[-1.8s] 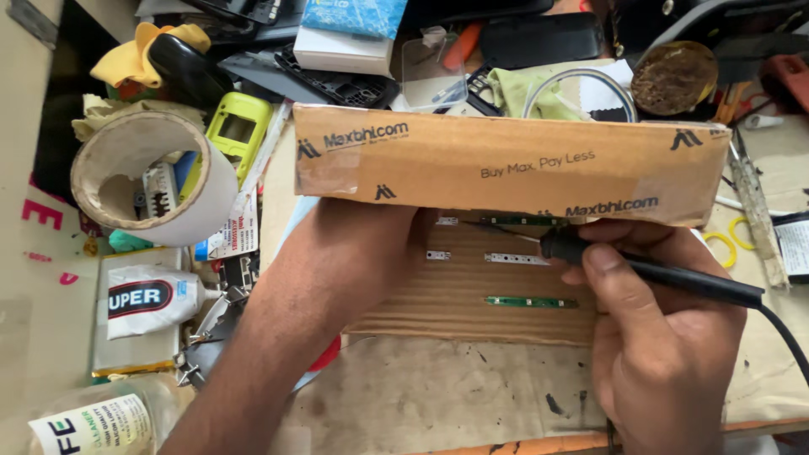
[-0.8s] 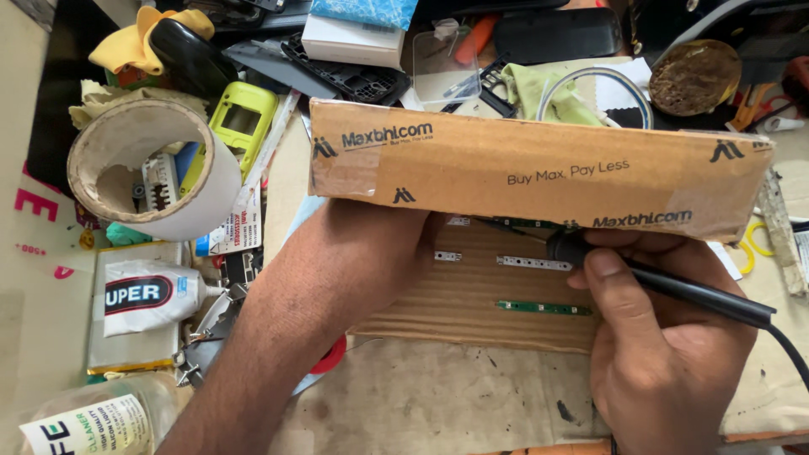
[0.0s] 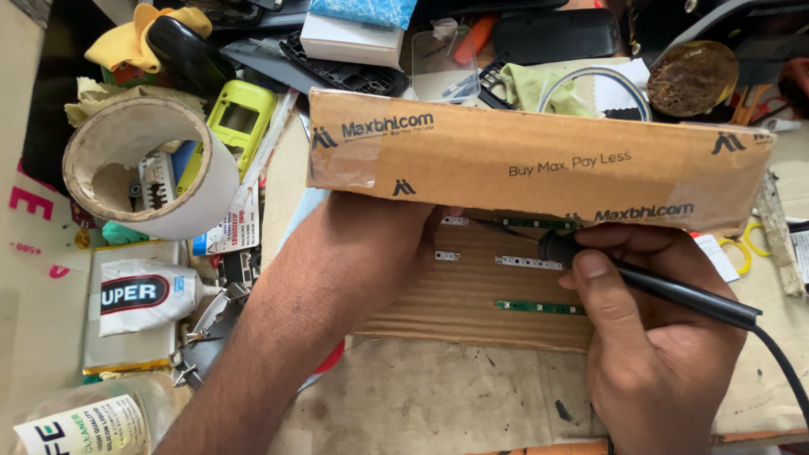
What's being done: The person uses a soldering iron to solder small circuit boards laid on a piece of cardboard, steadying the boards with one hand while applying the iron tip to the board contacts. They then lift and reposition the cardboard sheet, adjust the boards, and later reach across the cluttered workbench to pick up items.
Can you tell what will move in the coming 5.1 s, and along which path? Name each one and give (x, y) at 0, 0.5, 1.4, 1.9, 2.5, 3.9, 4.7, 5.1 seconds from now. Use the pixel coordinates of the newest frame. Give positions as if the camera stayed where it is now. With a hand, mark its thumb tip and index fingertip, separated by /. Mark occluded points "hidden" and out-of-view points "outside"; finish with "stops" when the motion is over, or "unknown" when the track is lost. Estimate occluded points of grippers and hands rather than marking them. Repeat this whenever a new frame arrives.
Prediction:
black soldering iron: (638, 278) (672, 268) (650, 260) (645, 255) (643, 248) (645, 226) (645, 232) (642, 233)
left hand: (429, 221)/(444, 200) (445, 220)/(466, 193) (439, 216)/(455, 190) (439, 212)/(452, 190) (439, 205)/(454, 181) (442, 185)/(457, 157) (449, 193)/(462, 164) (441, 195)/(458, 163)
right hand: (593, 255)/(602, 231) (622, 246)/(629, 228) (600, 241)/(606, 223) (595, 236)/(599, 216) (594, 229)/(600, 211) (596, 208)/(600, 189) (594, 214)/(600, 196) (593, 215)/(599, 200)

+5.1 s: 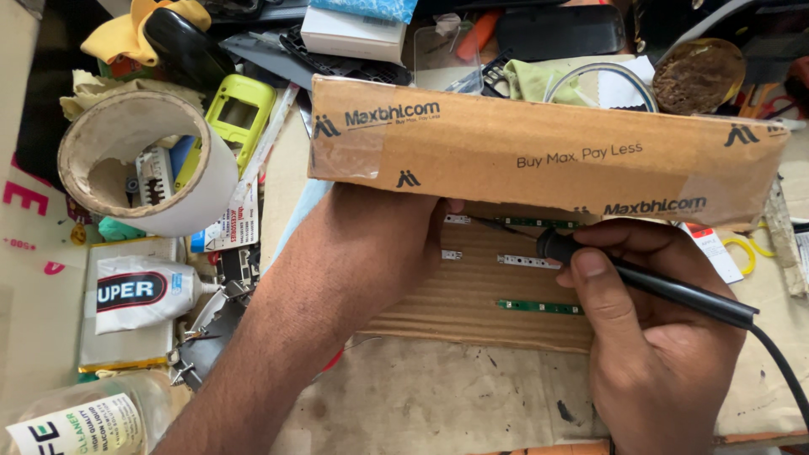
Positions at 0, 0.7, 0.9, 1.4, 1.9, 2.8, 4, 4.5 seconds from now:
black soldering iron: (635, 276) (638, 272) (641, 279) (647, 280) (646, 277) (652, 287) (665, 299) (668, 301)
left hand: (426, 226)/(444, 193) (427, 218)/(446, 189) (430, 220)/(445, 192) (439, 217)/(450, 189) (431, 225)/(445, 195) (436, 229)/(446, 202) (443, 242)/(448, 225) (451, 245)/(460, 217)
right hand: (584, 254)/(590, 238) (584, 250)/(593, 231) (589, 255)/(596, 235) (595, 256)/(605, 235) (599, 255)/(608, 234) (608, 263)/(618, 238) (617, 276)/(626, 256) (619, 276)/(630, 255)

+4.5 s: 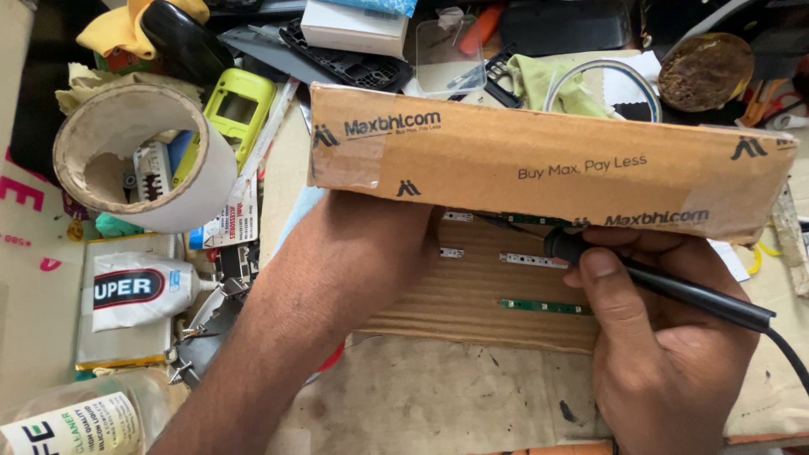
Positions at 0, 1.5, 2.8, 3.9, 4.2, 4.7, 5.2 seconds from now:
black soldering iron: (646, 278) (662, 285) (669, 279) (671, 264) (683, 268) stops
left hand: (427, 224)/(438, 195) (440, 227)/(442, 203) (446, 216)/(451, 197) (451, 201)/(458, 182) (454, 206)/(459, 189) stops
right hand: (597, 253)/(609, 232) (610, 263)/(622, 241) (618, 259)/(630, 237) (621, 245)/(633, 227) (634, 248)/(644, 230) stops

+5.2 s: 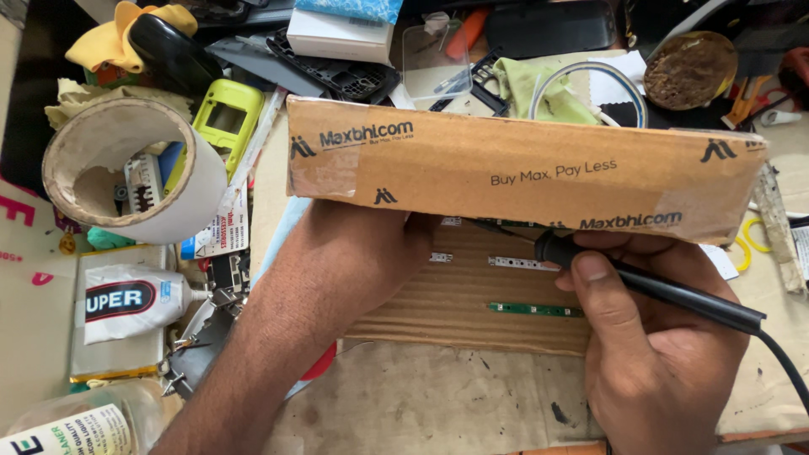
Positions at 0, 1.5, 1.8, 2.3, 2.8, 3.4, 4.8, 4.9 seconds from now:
left hand: (424, 216)/(425, 206) (402, 217)/(410, 199) stops
right hand: (589, 262)/(601, 240) (581, 256)/(591, 234) (578, 260)/(590, 238) (578, 259)/(588, 237) (582, 262)/(592, 239) (578, 259)/(589, 236) stops

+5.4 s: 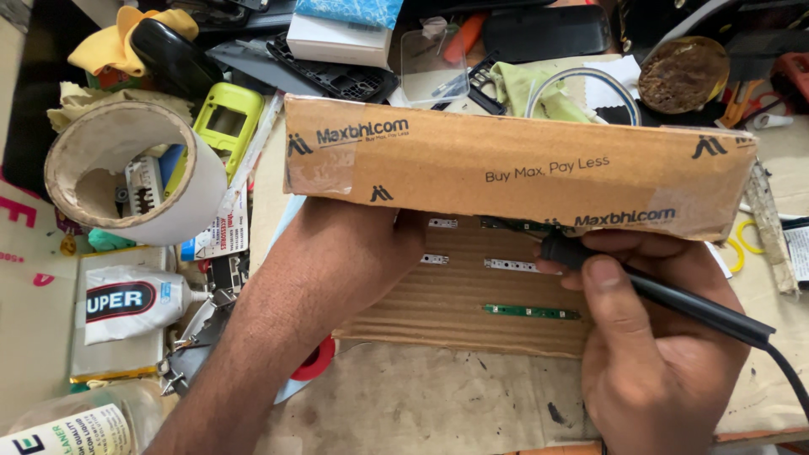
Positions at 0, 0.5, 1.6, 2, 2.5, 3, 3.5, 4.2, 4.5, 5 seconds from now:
black soldering iron: (643, 286) (749, 422) (419, 436) (417, 421) (423, 418) (425, 418) (438, 409) (541, 396) (719, 395) (799, 224)
left hand: (407, 217)/(407, 200) (394, 213)/(403, 192) (348, 224)/(370, 218) (348, 226)/(367, 218) (355, 224)/(373, 215) (356, 225)/(370, 219) (361, 217)/(375, 209) (389, 210)/(397, 194) (383, 216)/(392, 204) (367, 240)/(373, 231)
right hand: (595, 264)/(605, 242) (671, 418)/(672, 377) (415, 417)/(378, 386) (411, 409)/(381, 377) (406, 400)/(382, 369) (403, 403)/(384, 373) (422, 394)/(398, 365) (497, 374)/(484, 346) (696, 421)/(669, 400) outside/(719, 337)

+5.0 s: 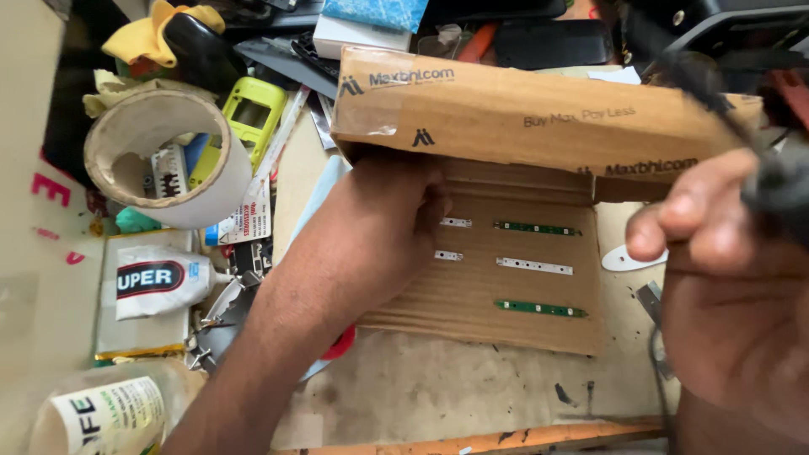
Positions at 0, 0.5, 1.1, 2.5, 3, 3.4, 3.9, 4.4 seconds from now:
black soldering iron: (784, 190) (649, 252) (626, 255) (609, 251) stops
left hand: (425, 212)/(430, 205) (432, 185)/(432, 166) (439, 183)/(437, 163) (439, 185)/(439, 164) (441, 186)/(441, 164) (437, 191)/(437, 168) (441, 187)/(441, 164) (446, 191)/(446, 166)
right hand: (803, 317)/(723, 280) (608, 263)/(604, 234) (588, 245)/(591, 223) (567, 243)/(575, 219) stops

